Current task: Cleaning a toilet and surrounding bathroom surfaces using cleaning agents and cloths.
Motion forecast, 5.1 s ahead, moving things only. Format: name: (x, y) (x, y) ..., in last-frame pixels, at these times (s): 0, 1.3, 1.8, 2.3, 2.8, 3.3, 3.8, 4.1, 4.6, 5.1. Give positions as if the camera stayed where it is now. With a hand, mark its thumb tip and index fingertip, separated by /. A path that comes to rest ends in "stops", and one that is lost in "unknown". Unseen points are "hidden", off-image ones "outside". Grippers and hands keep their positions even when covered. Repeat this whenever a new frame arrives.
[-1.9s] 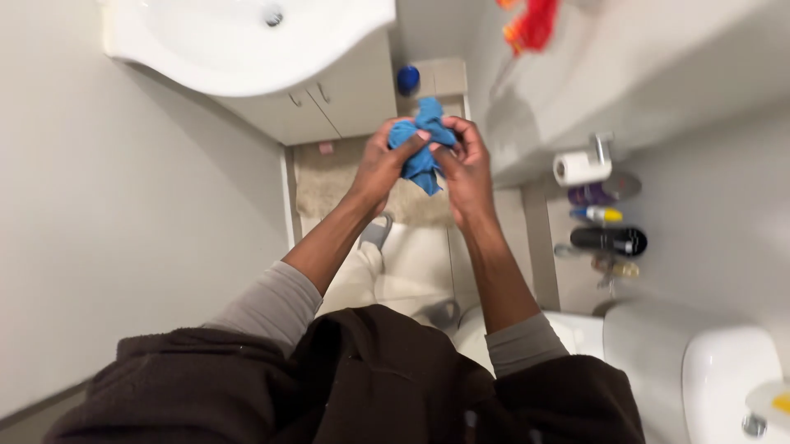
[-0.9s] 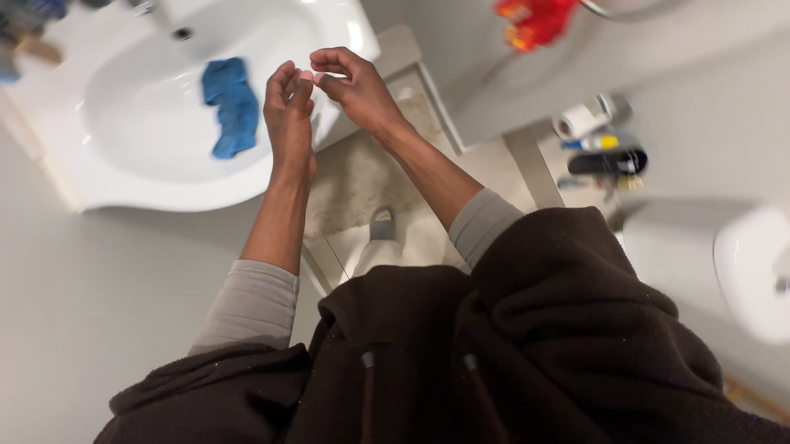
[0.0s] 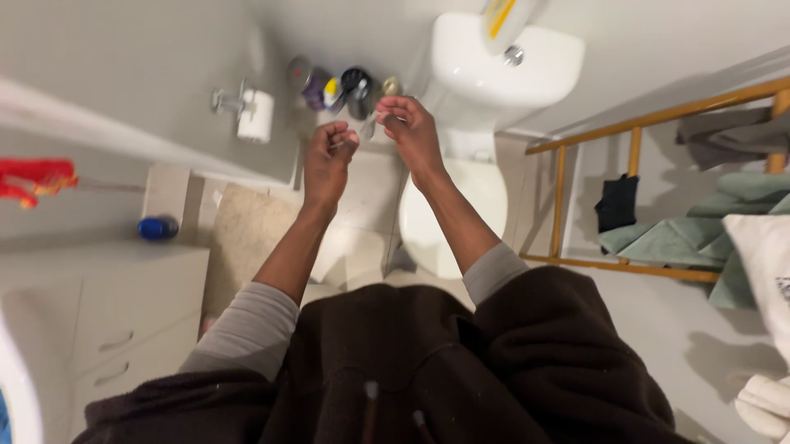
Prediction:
white cream cleaner bottle with green cap: (504, 20) (391, 72) (395, 118) (390, 118) stops
left hand: (353, 139)/(345, 124) (365, 85)/(364, 74) (363, 141)/(359, 134) (362, 145)/(358, 136) (354, 127)/(351, 120) (347, 132)/(345, 125) (388, 172)/(390, 165) (416, 216)/(414, 209) (429, 241)/(400, 226) (432, 239)/(411, 244)
right hand: (385, 115)/(384, 101) (375, 55)/(396, 29) (386, 113)/(402, 97) (380, 122)/(395, 103) (363, 88)/(366, 77) (362, 74)/(359, 67) (413, 136)/(412, 130) (458, 187)/(462, 182) (483, 241)/(503, 238) (495, 239)/(511, 239)

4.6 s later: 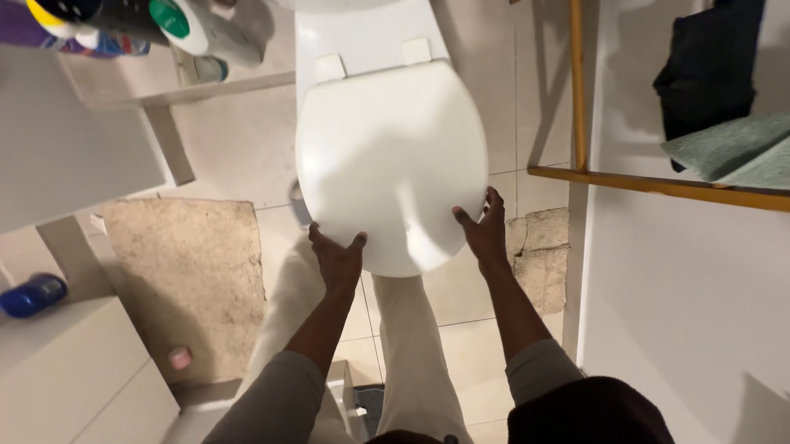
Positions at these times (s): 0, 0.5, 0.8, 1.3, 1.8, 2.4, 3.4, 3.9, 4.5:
purple toilet cleaner bottle with red cap: (25, 27) (25, 27) (25, 27) (25, 27) (25, 27) (25, 27) (29, 23) (15, 35) (60, 79)
white toilet lid and seat: (393, 169) (397, 184) (398, 163) outside outside (436, 32) stops
round metal lid: outside outside outside outside outside outside outside (50, 117) (95, 90)
left hand: (363, 235)/(312, 224) (350, 256)/(331, 256) (312, 232)/(256, 198) outside outside (129, 150)/(97, 139) outside (67, 105)/(34, 122) (117, 81)/(83, 94)
right hand: (452, 209)/(487, 187) (464, 223)/(499, 198) (530, 170)/(547, 128) outside outside (180, 150)/(167, 127) outside outside (28, 89)/(6, 43)

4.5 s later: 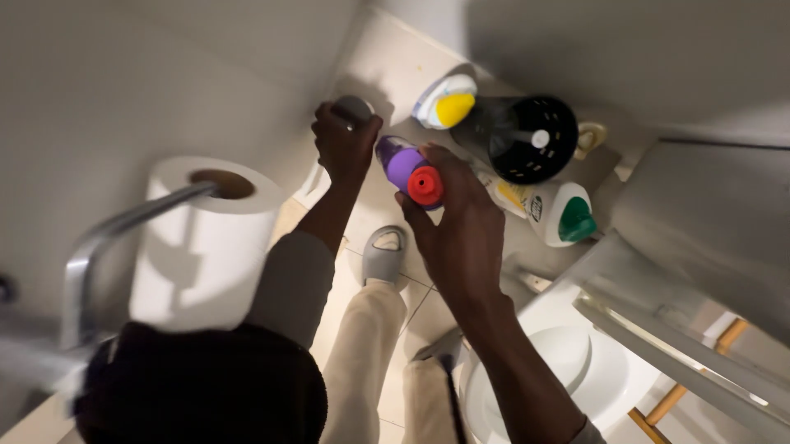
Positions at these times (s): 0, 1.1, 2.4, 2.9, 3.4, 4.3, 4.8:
purple toilet cleaner bottle with red cap: (405, 168) outside (506, 368) (520, 349) (519, 348) (547, 377) (512, 370)
round metal lid: (352, 115) (380, 114) stops
left hand: (379, 122)/(331, 102) outside (519, 407)/(511, 379) (538, 413)/(530, 387) (542, 399)/(523, 376) (527, 401)/(519, 386) (545, 406)/(534, 387)
right hand: (403, 197)/(430, 151) outside/(562, 422) (523, 359)/(515, 344) (554, 353)/(524, 337) (571, 364)/(548, 337) (518, 412)/(517, 386) (517, 361)/(520, 344)

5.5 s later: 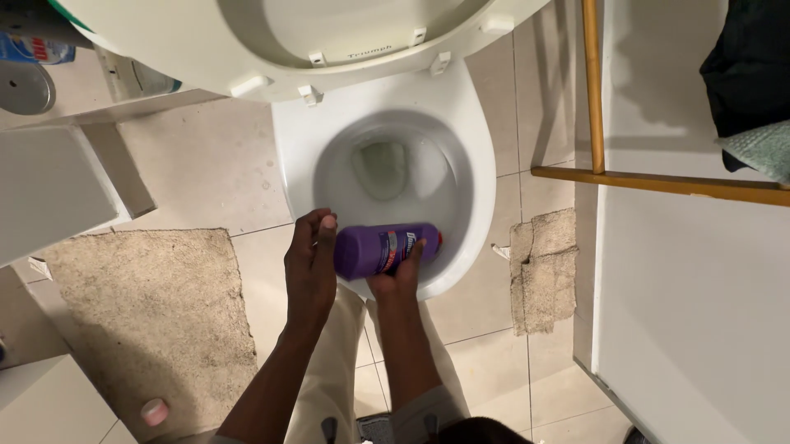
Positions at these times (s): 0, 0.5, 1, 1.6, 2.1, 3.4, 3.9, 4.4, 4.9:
purple toilet cleaner bottle with red cap: (386, 248) (441, 213) (389, 190) (404, 319) (510, 331) (402, 183) (351, 208) (318, 237) (118, 210)
left hand: (327, 220)/(333, 215) (329, 227)/(333, 220) (299, 237)/(305, 225) (299, 244)/(306, 235) (382, 233)/(377, 224) (344, 230)/(339, 220) (311, 242)/(313, 231) (264, 257)/(257, 230) (144, 241)/(81, 209)
right hand: (426, 241)/(393, 228) (437, 190)/(457, 183) (364, 174)/(398, 160) (377, 317)/(401, 284) (490, 313)/(518, 296) (407, 149)/(409, 149) (343, 168)/(351, 166) (300, 240)/(313, 205) (116, 256)/(85, 189)

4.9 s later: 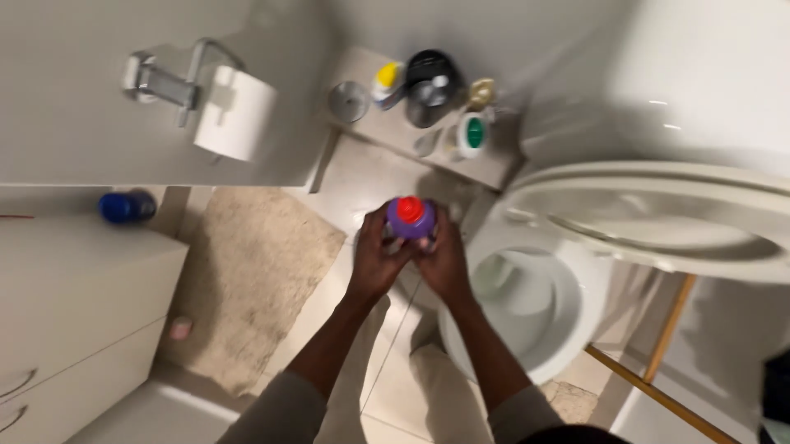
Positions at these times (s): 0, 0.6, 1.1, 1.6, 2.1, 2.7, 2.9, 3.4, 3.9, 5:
white cream cleaner bottle with green cap: (469, 136) (469, 136) (469, 136) (469, 136) (469, 136) (470, 136) (466, 134) (474, 256) (498, 360) (522, 302)
purple toilet cleaner bottle with red cap: (411, 221) (392, 110) stops
left hand: (421, 248)/(394, 208) (389, 132)/(374, 94) (387, 139)/(372, 105) (375, 147)/(361, 131) (397, 193)/(383, 170) (395, 235)/(384, 211) (393, 231)/(385, 205) (480, 280)/(501, 212) (591, 373)/(541, 309) (503, 373)/(485, 339)
right hand: (400, 245)/(420, 207) (388, 128)/(406, 97) (385, 131)/(413, 101) (392, 142)/(410, 125) (438, 175)/(444, 158) (457, 160)/(492, 121) (463, 154)/(482, 114) (476, 275)/(516, 254) (503, 378)/(517, 354) (533, 306)/(540, 311)

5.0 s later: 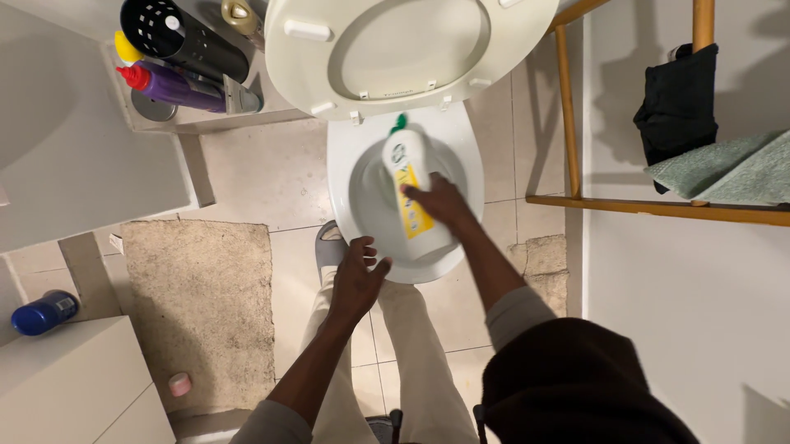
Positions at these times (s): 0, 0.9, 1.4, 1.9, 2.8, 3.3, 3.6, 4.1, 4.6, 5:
white cream cleaner bottle with green cap: (413, 191) (463, 329) (484, 264) (435, 166) (454, 177) (404, 144) (340, 179) (368, 190) (522, 185) outside
left hand: (393, 260)/(372, 241) (363, 260)/(358, 244) (380, 257)/(375, 236) (366, 242)/(363, 222) (345, 253)/(344, 242) (356, 255)/(351, 232) (351, 259)/(343, 239) (339, 278)/(330, 259) (345, 233)/(336, 210) (339, 16)/outside
right hand: (402, 189)/(421, 190) (454, 326)/(476, 320) (473, 255)/(495, 256) (431, 159)/(434, 154) (455, 170)/(451, 168) (402, 144)/(401, 124) (318, 184)/(332, 164) (345, 199)/(369, 183) (488, 187)/(523, 142) outside

